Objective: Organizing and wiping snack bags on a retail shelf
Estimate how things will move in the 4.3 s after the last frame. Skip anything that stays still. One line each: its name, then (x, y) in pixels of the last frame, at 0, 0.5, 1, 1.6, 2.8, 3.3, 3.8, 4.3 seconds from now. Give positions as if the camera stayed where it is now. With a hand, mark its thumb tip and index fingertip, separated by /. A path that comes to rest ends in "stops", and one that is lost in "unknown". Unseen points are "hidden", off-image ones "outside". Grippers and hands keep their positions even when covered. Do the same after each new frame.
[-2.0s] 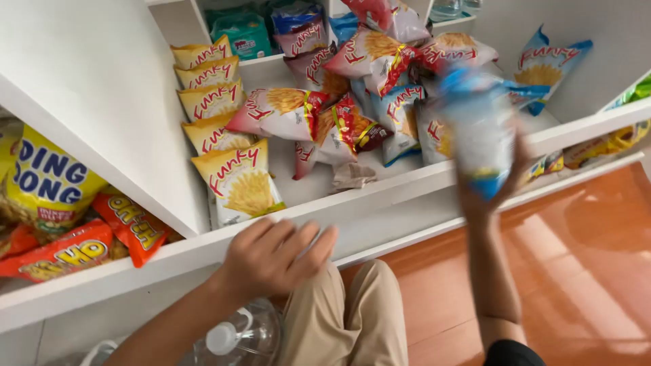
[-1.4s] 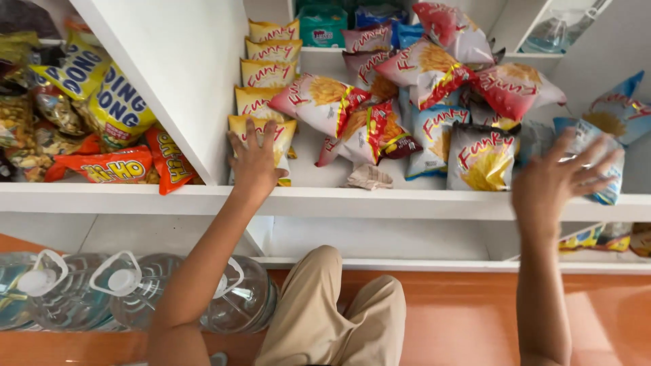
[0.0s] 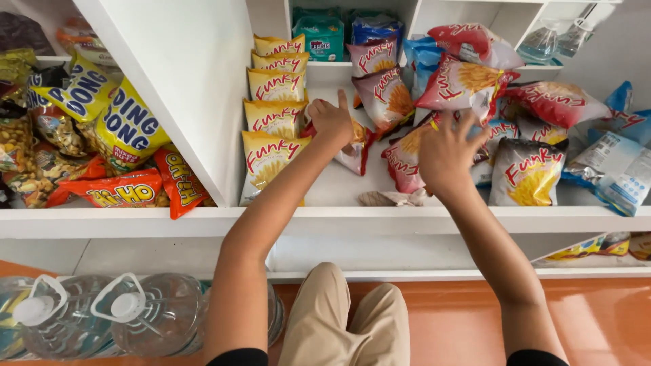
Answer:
red Funky snack bag: (344, 137) (350, 136) (331, 82) (316, 70) (348, 33) stops
red Funky snack bag: (466, 86) (466, 86) (466, 86) (450, 95) (367, 61) (356, 74) (355, 65) (355, 52)
red Funky snack bag: (409, 158) (383, 130) (383, 130) (383, 130) (383, 130) (413, 136) (383, 64) (356, 92)
maroon Funky snack bag: (384, 99) (409, 93) (399, 84) (377, 96) (413, 85) (430, 81) stops
left hand: (349, 147)/(340, 91) (352, 123)/(356, 117) (349, 91)/(352, 86) (322, 88)/(353, 61) (386, 75)/(350, 61) (360, 85)/(329, 49) (390, 85)/(335, 57) (356, 116)/(326, 69)
right hand: (432, 139)/(434, 138) (376, 102)/(377, 95) (387, 103)/(371, 80) (392, 96)/(385, 78) (403, 107)/(429, 73) (419, 141)/(436, 99) (403, 88)/(405, 88) (399, 56)/(384, 82)

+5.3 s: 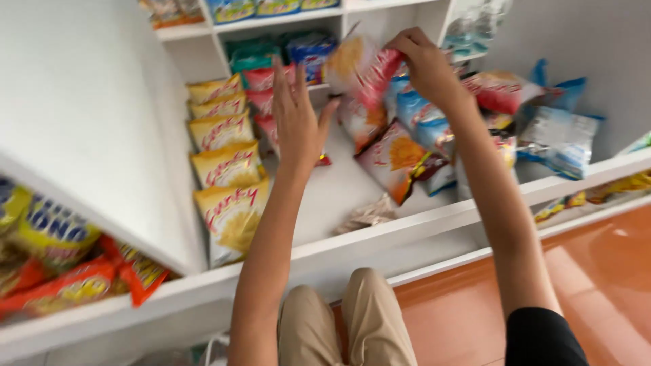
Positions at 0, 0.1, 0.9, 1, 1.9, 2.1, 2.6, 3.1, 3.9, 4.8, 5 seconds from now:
red Funky snack bag: (363, 69) (377, 136) (316, 152) (316, 146) (290, 144) stops
red Funky snack bag: (500, 89) (500, 89) (500, 89) (500, 89) (470, 62) (397, 87) (327, 199) (304, 177) (301, 181) (299, 189) (290, 194)
yellow Funky snack bag: (233, 221) (233, 221) (233, 221) (233, 221) (233, 221) (233, 221) (233, 221) (233, 221) (233, 221) (234, 194) (234, 193)
left hand: (340, 99)/(300, 65) (346, 98)/(305, 54) (298, 145)/(288, 124) (304, 147)/(306, 125) (347, 192)/(356, 184) (341, 177)/(357, 148) (323, 233)/(301, 161) (316, 201)/(278, 175) (321, 212)/(290, 169) (241, 211)/(242, 166) (240, 206)/(244, 164)
right hand: (409, 60)/(388, 49) (386, 89)/(373, 91) (313, 175)/(331, 146) (319, 173)/(332, 145) (489, 69)/(487, 51) (424, 92)/(417, 65) (355, 162)/(340, 170) (335, 122)/(335, 120) (327, 130)/(336, 134) (304, 207)/(315, 133) (302, 221)/(289, 161)

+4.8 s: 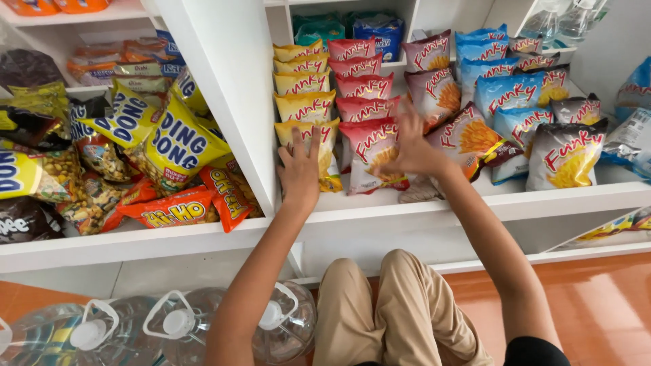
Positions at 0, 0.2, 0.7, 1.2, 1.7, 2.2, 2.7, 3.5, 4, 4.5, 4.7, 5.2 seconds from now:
maroon Funky snack bag: (434, 95) (434, 95) (434, 95) (434, 95) (434, 95) (419, 80) (493, 206) (444, 282) (424, 282) (426, 291) (434, 296) (372, 189)
beige wiping cloth: (420, 190) (420, 190) (420, 190) (432, 170) (371, 193) (338, 187) (493, 249) (411, 255) (368, 251) (443, 268) (387, 240) (322, 215)
left hand: (307, 172)/(316, 129) (308, 167)/(318, 128) (308, 160)/(310, 131) (394, 193)/(398, 180) (336, 192)/(356, 160) (321, 195)/(322, 175) (492, 283)/(494, 234) (438, 286)/(429, 260) (385, 265)/(389, 264) (434, 288)/(430, 257) (384, 258)/(380, 227) (387, 216)/(324, 190)
right hand: (371, 175)/(391, 106) (365, 189)/(361, 130) (404, 162)/(422, 128) (455, 166)/(464, 169) (428, 116)/(422, 114) (411, 87)/(435, 64) (470, 227)/(481, 193) (444, 306)/(441, 282) (446, 300)/(442, 270) (425, 317)/(435, 284) (440, 318)/(443, 288) (433, 237)/(405, 180)

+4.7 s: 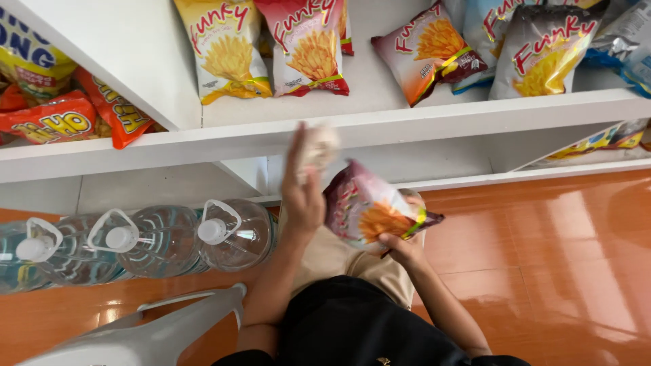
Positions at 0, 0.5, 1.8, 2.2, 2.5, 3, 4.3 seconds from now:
maroon Funky snack bag: (376, 210) (287, 82) (279, 60) stops
maroon Funky snack bag: outside outside outside (438, 89) (398, 196) (380, 218) (365, 168)
beige wiping cloth: (318, 149) (232, 118) (194, 35) (173, 71) (265, 181) (383, 168) (411, 182)
left hand: (311, 169)/(308, 133) (309, 118)/(232, 85) (191, 53)/(178, 30) (170, 99)/(161, 81) (275, 202)/(245, 169) (373, 178)/(376, 157) (400, 202)/(405, 175)
right hand: (382, 232)/(390, 203) (361, 142)/(340, 74) outside (448, 148)/(446, 80) (409, 224)/(394, 191) (375, 253)/(376, 212) (371, 207)/(381, 185)

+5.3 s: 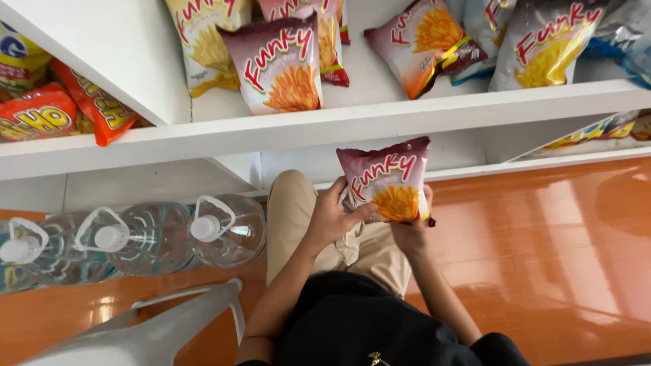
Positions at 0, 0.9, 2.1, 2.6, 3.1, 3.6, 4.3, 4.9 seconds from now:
maroon Funky snack bag: (276, 66) (276, 66) (276, 66) (278, 32) outside outside outside outside
maroon Funky snack bag: (388, 185) outside outside stops
maroon Funky snack bag: (422, 44) (422, 44) (422, 44) (422, 44) (422, 44) (422, 44) (422, 44) outside
beige wiping cloth: (350, 239) (268, 140) (285, 129) (259, 134) (279, 109) (274, 111) (289, 131) (290, 125)
left hand: (377, 213)/(362, 182) (332, 105)/(330, 91) (285, 97)/(265, 84) (260, 84)/(235, 62) (257, 67)/(256, 54) (250, 67)/(251, 56) (287, 77)/(246, 45) (279, 59)/(253, 45)
right hand: (417, 225)/(419, 191) outside outside (298, 65)/(313, 6) outside outside outside (366, 12)/outside

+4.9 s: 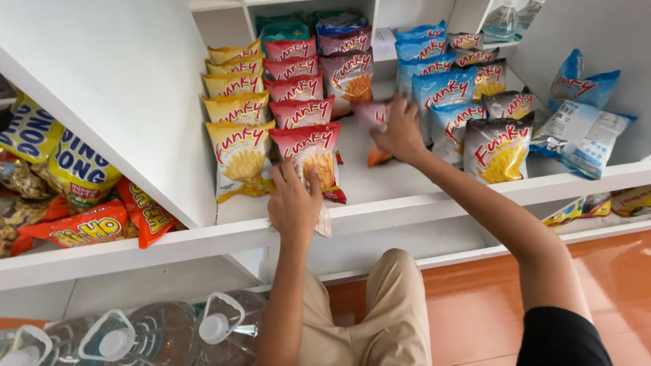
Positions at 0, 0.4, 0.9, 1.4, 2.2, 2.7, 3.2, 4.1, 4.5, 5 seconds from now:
maroon Funky snack bag: (378, 127) (355, 96) (358, 96) (359, 105) (359, 105) (364, 93) (364, 100) (369, 97) (363, 112) (358, 111)
beige wiping cloth: (321, 220) (321, 216) (319, 223) (326, 225) (262, 205) (224, 140) (224, 104) (230, 76) (266, 136) (260, 261)
yellow Funky snack bag: (241, 160) (241, 160) (241, 160) (241, 160) (241, 160) (241, 160) (241, 160) (241, 160) (241, 160) (214, 197)
left hand: (315, 171)/(294, 161) (319, 174)/(302, 161) (326, 179)/(309, 166) (331, 176)/(316, 167) (269, 176)/(241, 140) (272, 103)/(268, 91) (261, 80)/(262, 69) (267, 55)/(257, 56) (259, 75)/(249, 50) (266, 220)/(252, 215)
right hand: (373, 131)/(398, 97) (337, 108)/(355, 80) (347, 105)/(382, 86) (403, 45)/(367, 59) (380, 55)/(382, 67) (341, 104)/(350, 84) (381, 82)/(389, 69) (369, 98)/(379, 81) (373, 102)/(378, 84) (259, 168)/(256, 148)

